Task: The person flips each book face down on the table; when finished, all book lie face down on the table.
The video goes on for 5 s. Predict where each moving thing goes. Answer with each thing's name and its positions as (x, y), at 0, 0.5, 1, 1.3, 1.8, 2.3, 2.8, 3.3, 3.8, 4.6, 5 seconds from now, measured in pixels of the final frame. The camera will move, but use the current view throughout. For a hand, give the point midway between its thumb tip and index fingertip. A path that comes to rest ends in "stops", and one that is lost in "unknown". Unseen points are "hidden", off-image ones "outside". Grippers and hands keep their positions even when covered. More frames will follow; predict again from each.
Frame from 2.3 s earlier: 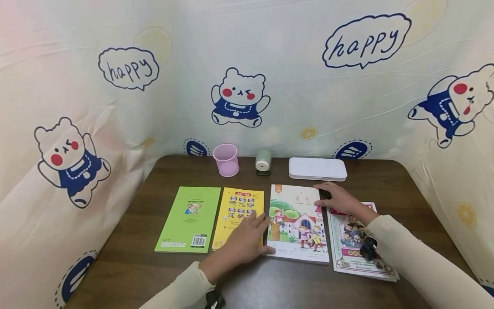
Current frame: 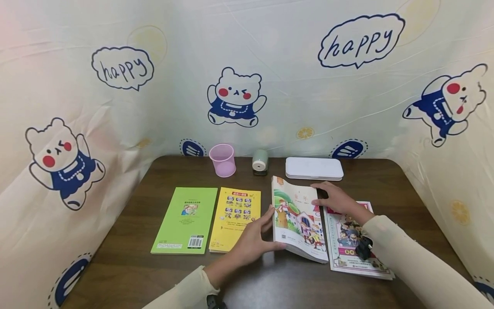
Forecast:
thick white book with illustrated house cover: (299, 219) (299, 219) (298, 216) (297, 216) (296, 215) (292, 215) (287, 214) (278, 211) (272, 210) (274, 207) (277, 208)
right hand: (305, 193) (305, 194) (304, 194) (302, 193) (293, 188) (279, 178) (273, 167) (267, 163) (266, 164) (270, 164) (272, 165)

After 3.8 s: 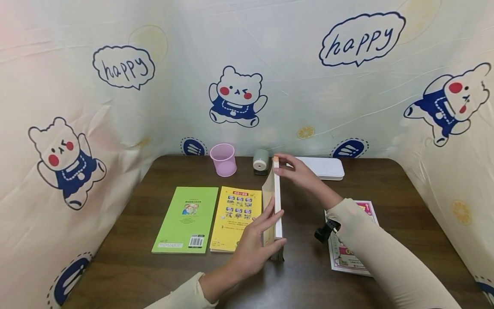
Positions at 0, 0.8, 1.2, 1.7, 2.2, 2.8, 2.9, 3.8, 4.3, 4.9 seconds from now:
thick white book with illustrated house cover: (274, 209) (276, 206) (279, 207) (284, 209) (288, 212) (294, 217) (296, 219) (298, 220) (296, 222) (293, 221)
left hand: (279, 226) (278, 224) (278, 231) (283, 235) (287, 239) (285, 249) (284, 249) (280, 249) stops
right hand: (267, 162) (272, 163) (274, 163) (281, 165) (286, 168) (293, 175) (295, 177) (306, 186) (304, 191) (303, 193)

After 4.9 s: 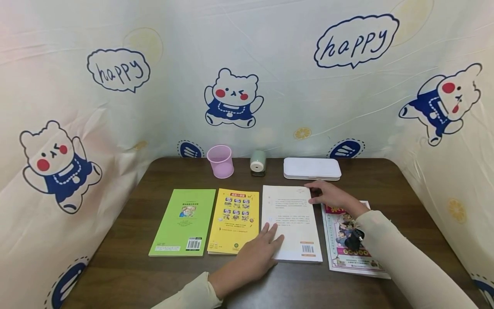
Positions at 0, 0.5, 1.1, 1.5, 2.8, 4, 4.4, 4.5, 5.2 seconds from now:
left hand: (274, 249) (274, 250) (274, 250) (274, 250) (276, 251) (328, 252) (331, 254) (331, 256) (334, 252)
right hand: (300, 193) (301, 194) (306, 194) (314, 196) (347, 205) stops

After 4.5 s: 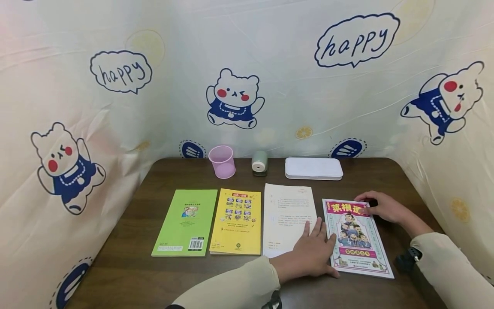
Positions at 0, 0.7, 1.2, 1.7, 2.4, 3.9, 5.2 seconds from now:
thin pale blue book with pink title banner: (355, 237) (356, 236) (356, 234) (357, 231) (351, 226) (337, 218) (334, 216)
left hand: (333, 255) (336, 251) (338, 243) (338, 234) (339, 230) unknown
right hand: (351, 206) (351, 207) (351, 206) (350, 205) (339, 198) (325, 182) (328, 173)

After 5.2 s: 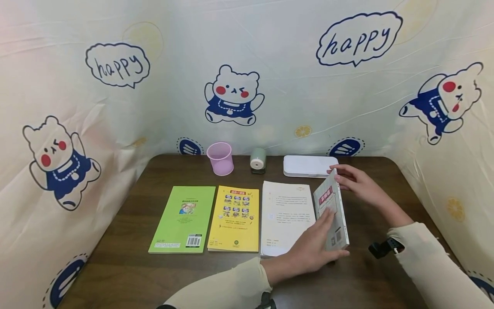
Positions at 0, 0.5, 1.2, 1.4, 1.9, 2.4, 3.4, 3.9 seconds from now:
thin pale blue book with pink title banner: (332, 215) (337, 216) (347, 221) (349, 224) stops
left hand: (335, 231) (335, 236) (337, 249) (337, 256) (334, 262) (335, 260) (336, 257) unknown
right hand: (326, 172) (335, 173) (344, 178) (345, 182) (349, 192) (351, 198) (350, 198) unknown

